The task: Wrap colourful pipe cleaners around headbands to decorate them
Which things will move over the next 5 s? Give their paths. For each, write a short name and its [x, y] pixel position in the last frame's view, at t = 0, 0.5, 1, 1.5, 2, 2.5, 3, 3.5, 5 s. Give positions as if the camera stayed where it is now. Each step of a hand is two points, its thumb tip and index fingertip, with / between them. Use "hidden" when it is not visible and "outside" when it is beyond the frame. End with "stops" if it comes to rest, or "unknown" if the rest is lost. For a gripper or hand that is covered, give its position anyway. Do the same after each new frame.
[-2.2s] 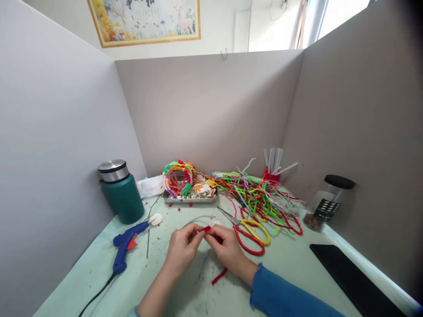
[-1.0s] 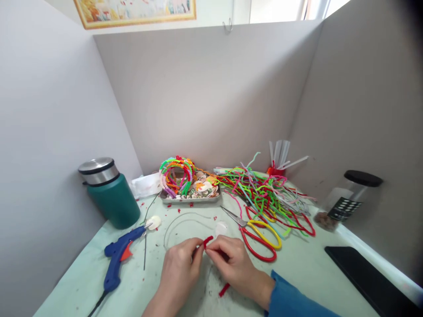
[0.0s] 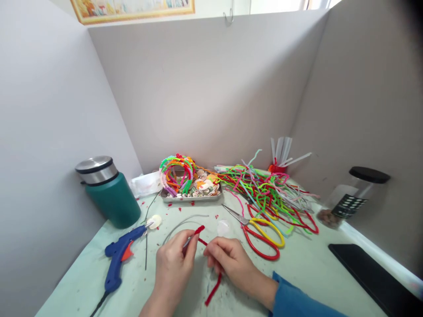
thin metal headband: [167, 235] [175, 230] [178, 232] [173, 233] [168, 233] [168, 235] [171, 234] [177, 232] [181, 230]
red pipe cleaner: [201, 238] [216, 245] [204, 231] [210, 239] [205, 235] [202, 231] [204, 247] [216, 249] [204, 240]
left hand: [196, 238]/[197, 238] [207, 252]/[209, 254] [209, 253]/[212, 258] [203, 247]/[208, 251] [196, 240]/[198, 237] [199, 237]/[199, 235] [198, 238]/[202, 235] [210, 254]/[211, 253] [200, 239]/[204, 240]
right hand: [211, 242]/[208, 255] [217, 229]/[206, 247] [211, 242]/[212, 246] [212, 249]/[210, 249] [212, 256]/[204, 246] [211, 261]/[199, 250] [209, 261]/[202, 245] [215, 237]/[217, 244] [209, 246]/[209, 253]

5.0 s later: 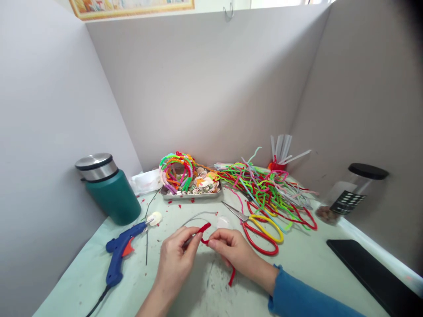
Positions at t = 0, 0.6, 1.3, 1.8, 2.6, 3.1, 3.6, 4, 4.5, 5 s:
thin metal headband: [181, 225] [168, 225] [181, 228] [172, 225] [172, 230] [174, 229] [174, 231] [173, 230] [174, 225] [175, 230]
red pipe cleaner: [204, 236] [209, 231] [219, 249] [209, 238] [204, 236] [209, 232] [211, 235] stops
left hand: [200, 234]/[204, 236] [201, 239]/[206, 236] [210, 256]/[212, 263] [202, 243]/[204, 240] [200, 236]/[203, 236] [203, 238]/[206, 239] [203, 244]/[204, 248] [204, 242]/[205, 241] [205, 243]/[205, 247] [205, 242]/[205, 243]
right hand: [208, 242]/[209, 249] [218, 225]/[221, 236] [214, 231]/[212, 241] [214, 239]/[210, 244] [215, 258]/[205, 259] [218, 236]/[213, 241] [217, 235]/[215, 242] [218, 236]/[212, 226] [219, 236]/[213, 236] [219, 234]/[218, 233]

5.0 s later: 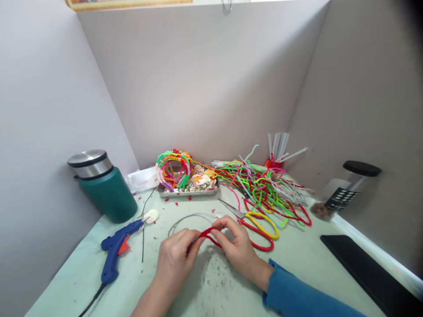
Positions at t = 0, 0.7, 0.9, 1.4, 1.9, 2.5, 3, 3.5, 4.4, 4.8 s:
thin metal headband: [171, 227] [168, 224] [166, 222] [163, 219] [164, 220] [163, 218] [166, 225] [167, 225] [168, 228] [171, 225]
left hand: [201, 239]/[202, 240] [200, 239]/[200, 244] [200, 238]/[200, 245] [200, 238]/[199, 246] [200, 237]/[200, 242] [199, 238]/[199, 245] [200, 238]/[200, 241] [200, 239]/[201, 242] [196, 236]/[197, 233] [200, 242]/[204, 242]
right hand: [215, 231]/[214, 230] [214, 230]/[214, 235] [213, 230]/[214, 234] [213, 228]/[214, 235] [212, 226]/[212, 233] [214, 228]/[214, 233] [217, 224]/[215, 223] [216, 228]/[213, 229] [207, 246]/[203, 244] [206, 236]/[206, 243]

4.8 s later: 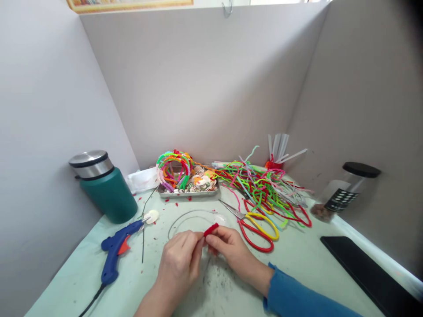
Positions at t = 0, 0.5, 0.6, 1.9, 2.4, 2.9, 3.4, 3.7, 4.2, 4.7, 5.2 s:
thin metal headband: [171, 225] [180, 227] [181, 227] [179, 228] [174, 230] [177, 228] [179, 227] [180, 225] [186, 221] [182, 222] [181, 223]
red pipe cleaner: [210, 231] [203, 230] [204, 230] [207, 243] [207, 238] [207, 238] [204, 233] [205, 233] [203, 231] stops
left hand: [200, 243]/[204, 243] [204, 241]/[205, 241] [204, 240]/[206, 236] [207, 242]/[203, 241] [205, 242]/[205, 241] [205, 242]/[208, 242] [202, 241]/[205, 229] [200, 240]/[206, 227] [201, 233]/[195, 223] [200, 231]/[202, 235] [205, 239]/[206, 234]
right hand: [206, 237]/[205, 244] [210, 231]/[209, 239] [211, 231]/[208, 239] [209, 233]/[210, 247] [210, 232]/[211, 239] [209, 234]/[212, 241] [209, 233]/[210, 240] [210, 231]/[210, 238] [208, 233]/[209, 239] [209, 233]/[209, 241] [211, 229]/[211, 238]

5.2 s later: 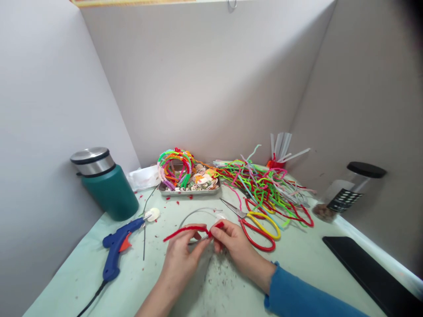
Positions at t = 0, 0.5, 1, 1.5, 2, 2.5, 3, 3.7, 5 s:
red pipe cleaner: [203, 230] [205, 239] [205, 240] [209, 240] [208, 236] [206, 233] [206, 231] [205, 233] [207, 240]
left hand: [206, 237]/[208, 232] [202, 239]/[210, 238] [204, 233]/[210, 238] [208, 238]/[210, 242] [202, 240]/[207, 241] [203, 239]/[207, 233] [206, 236]/[204, 236] [206, 237]/[205, 238] [206, 234]/[208, 245]

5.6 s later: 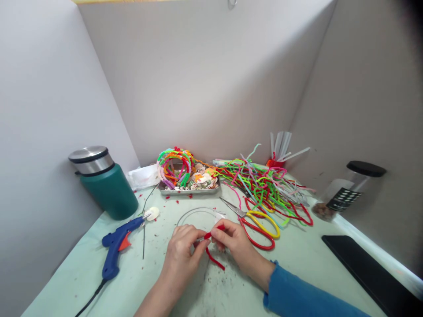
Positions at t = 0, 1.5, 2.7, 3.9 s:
left hand: [207, 238]/[208, 241] [203, 235]/[205, 230] [203, 236]/[211, 235] [206, 240]/[206, 243]

